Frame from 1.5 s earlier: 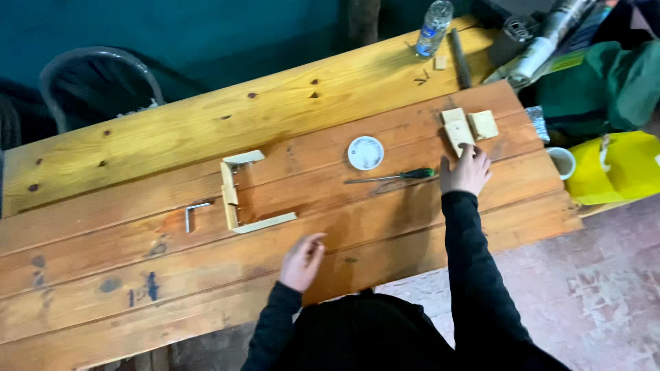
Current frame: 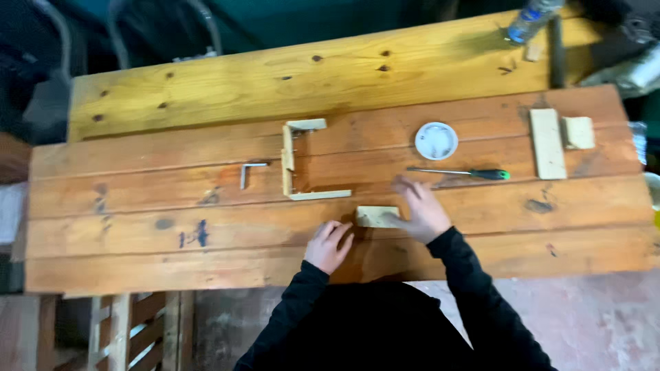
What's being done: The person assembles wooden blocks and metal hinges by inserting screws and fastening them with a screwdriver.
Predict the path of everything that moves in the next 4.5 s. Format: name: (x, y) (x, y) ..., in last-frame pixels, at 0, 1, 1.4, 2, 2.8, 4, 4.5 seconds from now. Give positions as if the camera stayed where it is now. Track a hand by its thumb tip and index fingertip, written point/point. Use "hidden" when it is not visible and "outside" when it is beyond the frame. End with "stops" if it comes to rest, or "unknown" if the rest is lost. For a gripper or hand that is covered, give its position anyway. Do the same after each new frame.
metal L-shaped bracket: (244, 170) (240, 171) (326, 207) (371, 218) (370, 215) (376, 214) (376, 214)
left hand: (351, 234)/(351, 226) (241, 187)/(230, 185) (330, 212)/(324, 204) (359, 222)/(358, 213) (362, 218)/(358, 214) (375, 227)/(377, 217) (378, 227)/(376, 220)
right hand: (383, 213)/(393, 190) (250, 164)/(253, 165) (336, 198)/(336, 195) (381, 220)/(382, 216) (384, 221)/(384, 215) (441, 143)/(444, 142) (445, 144)/(447, 145)

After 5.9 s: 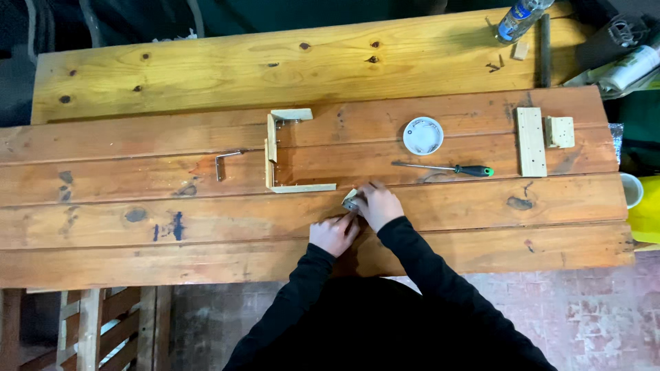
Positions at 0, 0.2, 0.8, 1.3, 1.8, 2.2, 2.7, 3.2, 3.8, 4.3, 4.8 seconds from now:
small wooden block with holes: (353, 198) (353, 200) (356, 203) (353, 203) (362, 197) (363, 207) stops
metal L-shaped bracket: (351, 205) (351, 206) (350, 209) (350, 210) (353, 192) stops
green and black screwdriver: (452, 169) (452, 169) (452, 169) (452, 169) (452, 169) (452, 169) (452, 169) (451, 177) (429, 199) (352, 214) (351, 210)
left hand: (355, 222)/(354, 215) (355, 224)/(353, 217) (352, 222)/(353, 216) (352, 221)/(350, 217) (356, 212)/(358, 199) (354, 208)/(360, 198) (357, 209)/(358, 204) stops
right hand: (354, 200)/(358, 194) (357, 198)/(359, 194) (364, 218)/(361, 216) (360, 213)/(361, 210) (365, 208)/(365, 204) (360, 208)/(365, 206) (360, 206)/(365, 204) (465, 188)/(465, 175) (420, 184)/(435, 167) (377, 203)/(383, 194) (381, 198)/(391, 190)

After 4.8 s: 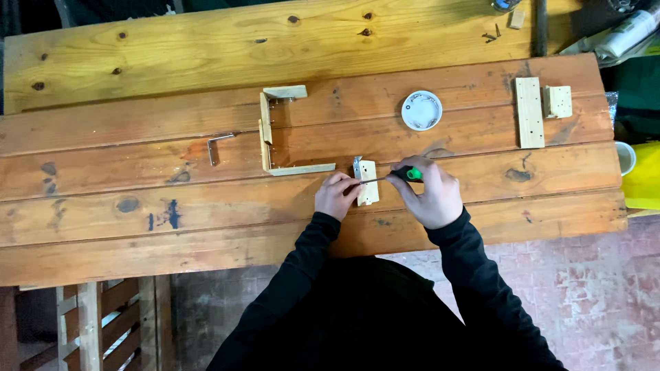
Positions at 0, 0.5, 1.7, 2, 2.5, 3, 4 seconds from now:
green and black screwdriver: (395, 175) (380, 174) (390, 170) (376, 180) (372, 180) hidden hidden
right hand: (388, 173)/(399, 164) (376, 174)/(386, 164) (387, 168)/(397, 158) (382, 180)/(380, 170) (375, 183)/(374, 170) (352, 173)/(370, 165) (365, 178)/(379, 171)

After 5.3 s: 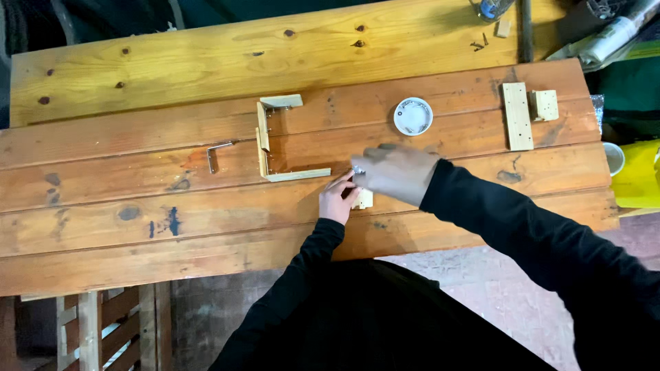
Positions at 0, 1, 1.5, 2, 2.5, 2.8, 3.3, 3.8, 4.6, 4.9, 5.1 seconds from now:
small wooden block with holes: (364, 197) (364, 197) (364, 197) (364, 197) (364, 197) (364, 197) (364, 197) (364, 197) (364, 197) (373, 186) (377, 185)
green and black screwdriver: hidden (344, 178) (348, 176) (352, 188) (387, 180) (378, 174) (367, 166) (378, 180) (414, 175) (464, 177) (462, 176)
left hand: (359, 188)/(355, 187) (361, 188)/(356, 187) (360, 188)/(355, 186) (361, 188)/(357, 185) (359, 188)/(355, 185) (360, 189)/(356, 186) (361, 189)/(357, 186) (363, 187)/(357, 185) (365, 185)/(358, 183) (365, 186)/(357, 183) (371, 193)/(349, 162)
right hand: (369, 176)/(368, 180) (371, 171)/(380, 180) (379, 164)/(385, 175) (372, 180)/(384, 187) (383, 176)/(393, 174) (367, 174)/(378, 183) (377, 167)/(383, 165) (378, 191)/(390, 188) (395, 177)/(413, 172) (450, 187)/(457, 180) (448, 189)/(453, 181)

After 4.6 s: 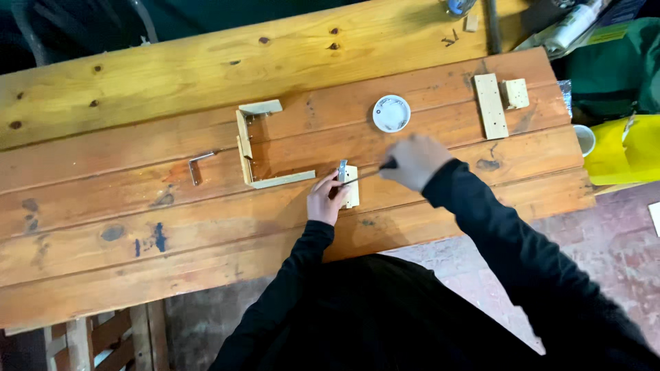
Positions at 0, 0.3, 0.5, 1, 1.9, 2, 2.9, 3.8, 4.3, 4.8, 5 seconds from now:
green and black screwdriver: (377, 171) (434, 170) (436, 169) (423, 165) (423, 165) (423, 165) (423, 165) (418, 164) (413, 146) (343, 133) (339, 131)
left hand: (349, 186)/(342, 185) (349, 187)/(341, 185) (356, 194)/(331, 165) (355, 196)/(337, 168) (355, 194)/(336, 166) (355, 196)/(337, 167) (336, 185)/(337, 173) (340, 179)/(338, 175) stops
right hand: (377, 176)/(393, 169) (431, 181)/(437, 174) (430, 184)/(435, 175) (394, 117)/(394, 120) (343, 179)/(341, 174) (343, 178)/(341, 174) (337, 175)/(341, 176) (427, 195)/(439, 173) (420, 165)/(430, 157) (356, 161)/(364, 150) (355, 164)/(363, 153)

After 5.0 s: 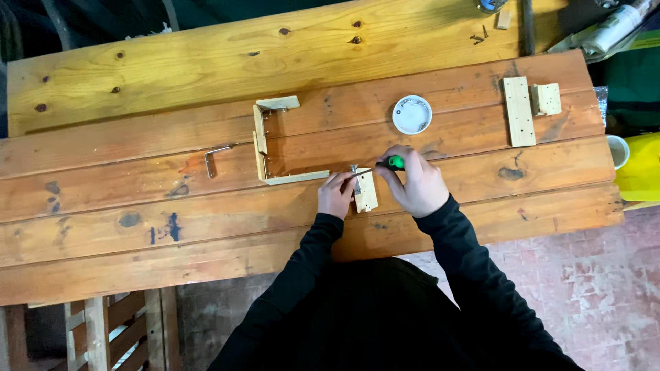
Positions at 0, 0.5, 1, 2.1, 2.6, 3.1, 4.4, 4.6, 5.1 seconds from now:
green and black screwdriver: (379, 166) (369, 178) (360, 184) (368, 161) (364, 167) (368, 169) hidden hidden hidden
right hand: (374, 167)/(384, 156) (370, 164)/(367, 160) (356, 170)/(368, 155) (365, 173)/(370, 154) (372, 176)/(361, 155) (368, 175)/(372, 153) (354, 168)/(377, 156) (365, 175)/(368, 171) (366, 170)/(369, 170)

